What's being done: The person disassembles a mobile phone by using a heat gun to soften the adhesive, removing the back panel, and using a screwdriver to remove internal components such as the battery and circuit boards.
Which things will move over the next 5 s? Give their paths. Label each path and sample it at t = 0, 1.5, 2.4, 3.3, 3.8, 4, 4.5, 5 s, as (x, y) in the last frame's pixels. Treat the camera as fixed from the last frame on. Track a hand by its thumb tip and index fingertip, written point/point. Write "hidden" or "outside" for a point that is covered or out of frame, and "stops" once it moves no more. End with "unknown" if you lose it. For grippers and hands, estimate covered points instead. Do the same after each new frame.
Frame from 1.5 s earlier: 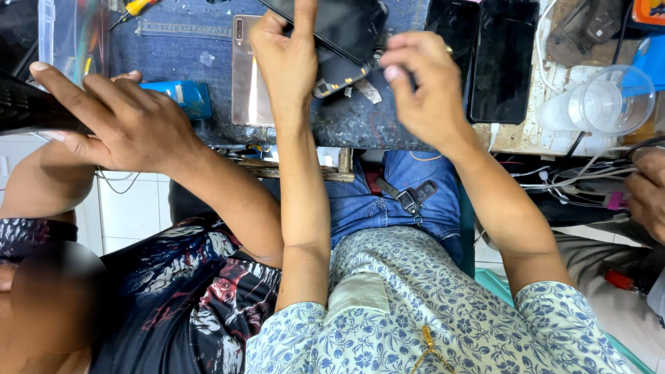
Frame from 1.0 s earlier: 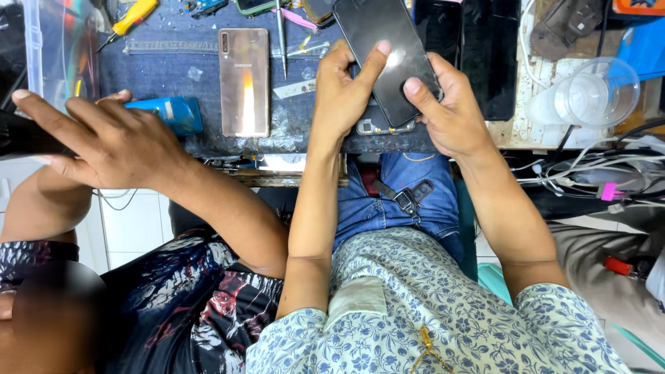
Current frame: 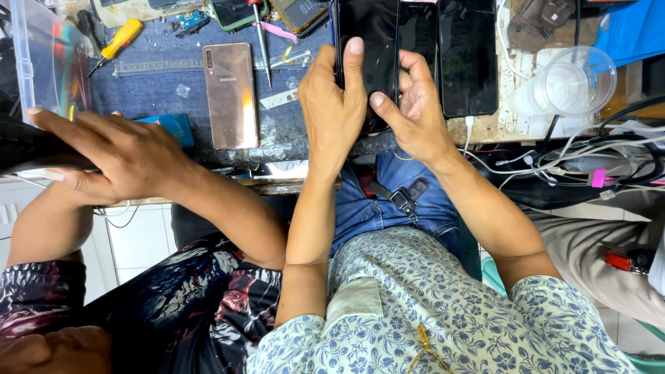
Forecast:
phone body with black screen and white battery: (368, 57) (337, 71) (331, 69) (335, 67) (322, 65) stops
blue phone back cover: hidden (355, 62) (361, 60) (359, 55) (350, 58) (345, 59) stops
left hand: (359, 42)/(339, 76) (316, 61)/(325, 22) (305, 46)/(321, 10) (355, 60)/(310, 15) (334, 53)/(290, 16) (328, 48)/(285, 15) (332, 53)/(284, 19) (324, 50)/(283, 22)
right hand: (372, 99)/(385, 54) (363, 118)/(364, 62) (378, 93)/(371, 45) (380, 77)/(369, 36) (366, 75)/(363, 43) (369, 78)/(358, 43) (371, 69)/(354, 40) (361, 64)/(349, 50)

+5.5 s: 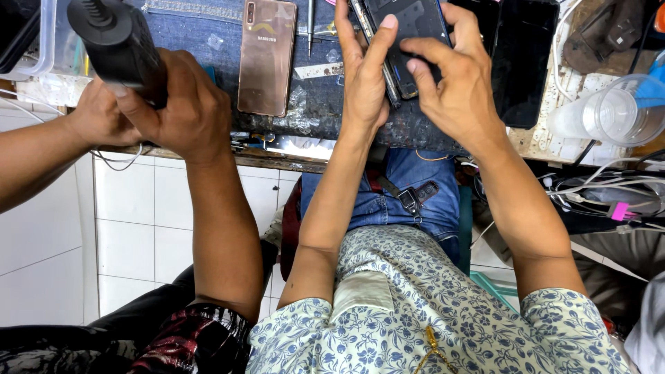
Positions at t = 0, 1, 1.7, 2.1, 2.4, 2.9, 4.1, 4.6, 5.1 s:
phone body with black screen and white battery: (377, 44) (364, 35) (360, 33) (351, 37) (352, 37) (355, 39) (367, 44) hidden hidden
blue phone back cover: (416, 33) (407, 23) (404, 24) (390, 20) (393, 23) (401, 22) (393, 56) (396, 44) (386, 47)
left hand: (388, 24)/outside (374, 11)/outside (372, 18)/outside (365, 18)/outside (363, 20)/outside (364, 20)/outside (379, 48)/(378, 13) (183, 112)/(184, 112) (184, 112)/(184, 112)
right hand: (412, 65)/(410, 48) (405, 61)/(388, 46) (406, 63)/(390, 38) (404, 58)/(395, 41) (411, 59)/(395, 42) (419, 51)/(410, 37) (381, 104)/(405, 42) (391, 116)/(419, 46) (374, 118)/(425, 47)

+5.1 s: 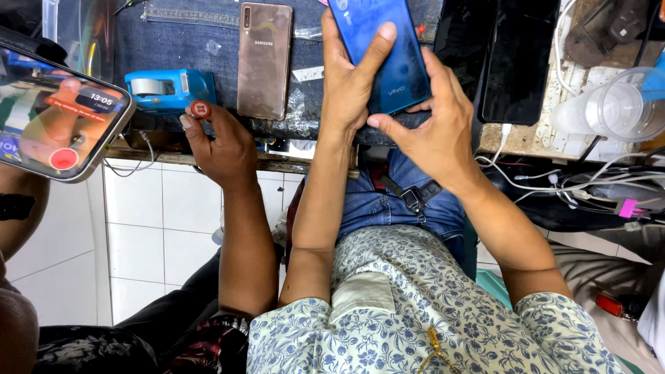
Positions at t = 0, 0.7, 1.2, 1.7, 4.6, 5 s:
phone body with black screen and white battery: hidden (393, 40) (340, 60) (347, 89) (402, 158) (401, 152)
blue phone back cover: (382, 47) (361, 42) (311, 59) (317, 98) (371, 158) (369, 154)
left hand: (182, 116)/(182, 117) (179, 114)/(180, 116) (183, 108)/(184, 111) (180, 111)/(179, 113) (290, 134)/(286, 141) (212, 113)/(210, 115)
right hand: (372, 119)/(421, 46) (361, 135)/(408, 59) (418, 41)/(417, 29) (309, 3)/outside unknown

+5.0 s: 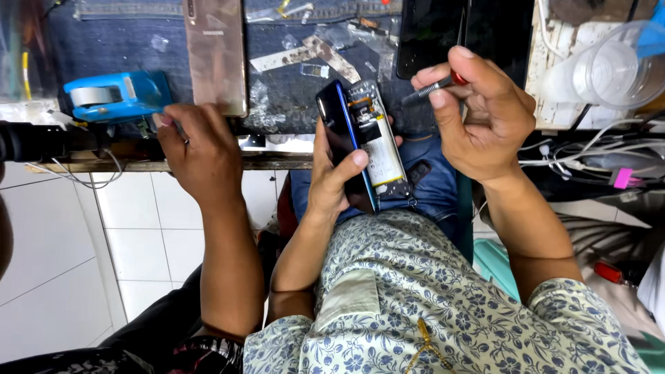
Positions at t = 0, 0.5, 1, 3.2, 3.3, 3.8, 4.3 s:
red-capped precision screwdriver: (431, 89) (411, 102) (408, 104) (391, 102) (391, 105) (419, 77) (405, 83)
left hand: (176, 121)/(174, 123) (153, 139)/(150, 133) (157, 140)/(150, 137) (302, 150)/(291, 106) (365, 155)/(341, 106) (368, 153)/(351, 107) (358, 150)/(338, 104)
right hand: (435, 90)/(459, 50) (418, 98)/(427, 75) (410, 103)/(416, 86) (382, 110)/(391, 76) (381, 110)/(390, 75) (407, 88)/(448, 25) (394, 95)/(432, 42)

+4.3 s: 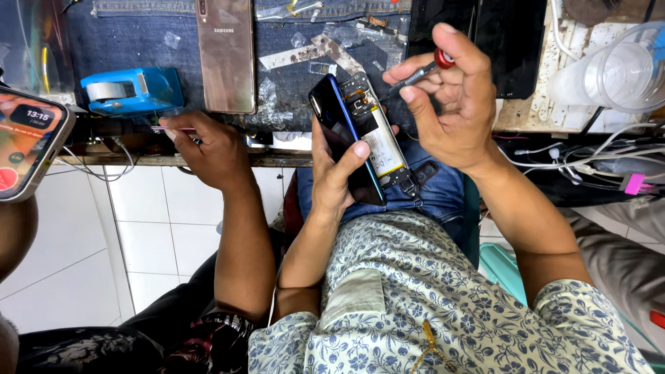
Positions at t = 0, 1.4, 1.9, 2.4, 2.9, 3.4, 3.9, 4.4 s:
phone body with black screen and white battery: (378, 137) (380, 135) (384, 131) (391, 133) (392, 139) (373, 127) (374, 125) (380, 127)
blue phone back cover: (346, 139) (350, 138) (353, 135) (359, 135) (360, 135) (341, 133) (344, 136) (350, 136)
red-capped precision screwdriver: (416, 77) (395, 12) (413, 55) (397, 77) (384, 88) (388, 31) (398, 65) (389, 77)
left hand: (366, 144)/(348, 99) (369, 144)/(350, 94) (374, 145)/(349, 90) (390, 146)/(349, 91) (390, 143)/(349, 90) (361, 138)/(338, 89) (363, 146)/(339, 89) (379, 147)/(338, 93)
right hand: (404, 90)/(444, 35) outside (398, 56)/(393, 49) (379, 84)/(385, 82) (377, 93)/(383, 88) (370, 47)/(375, 42) (375, 80)/(368, 62) (375, 83)/(372, 55)

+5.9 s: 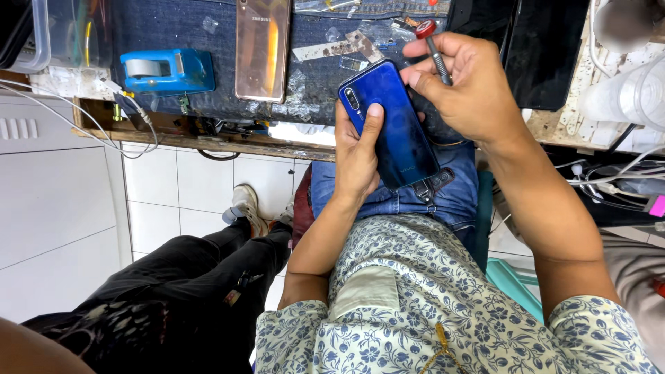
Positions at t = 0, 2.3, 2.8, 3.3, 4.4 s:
blue phone back cover: (390, 125) (398, 94) (400, 102) (378, 144) (379, 123)
red-capped precision screwdriver: (439, 62) (394, 131) (387, 148) (408, 33) (389, 109)
right hand: (408, 77)/(406, 54) (385, 132)/(388, 118) (376, 148)/(384, 126) (403, 41)/(399, 24) (393, 113)/(389, 102)

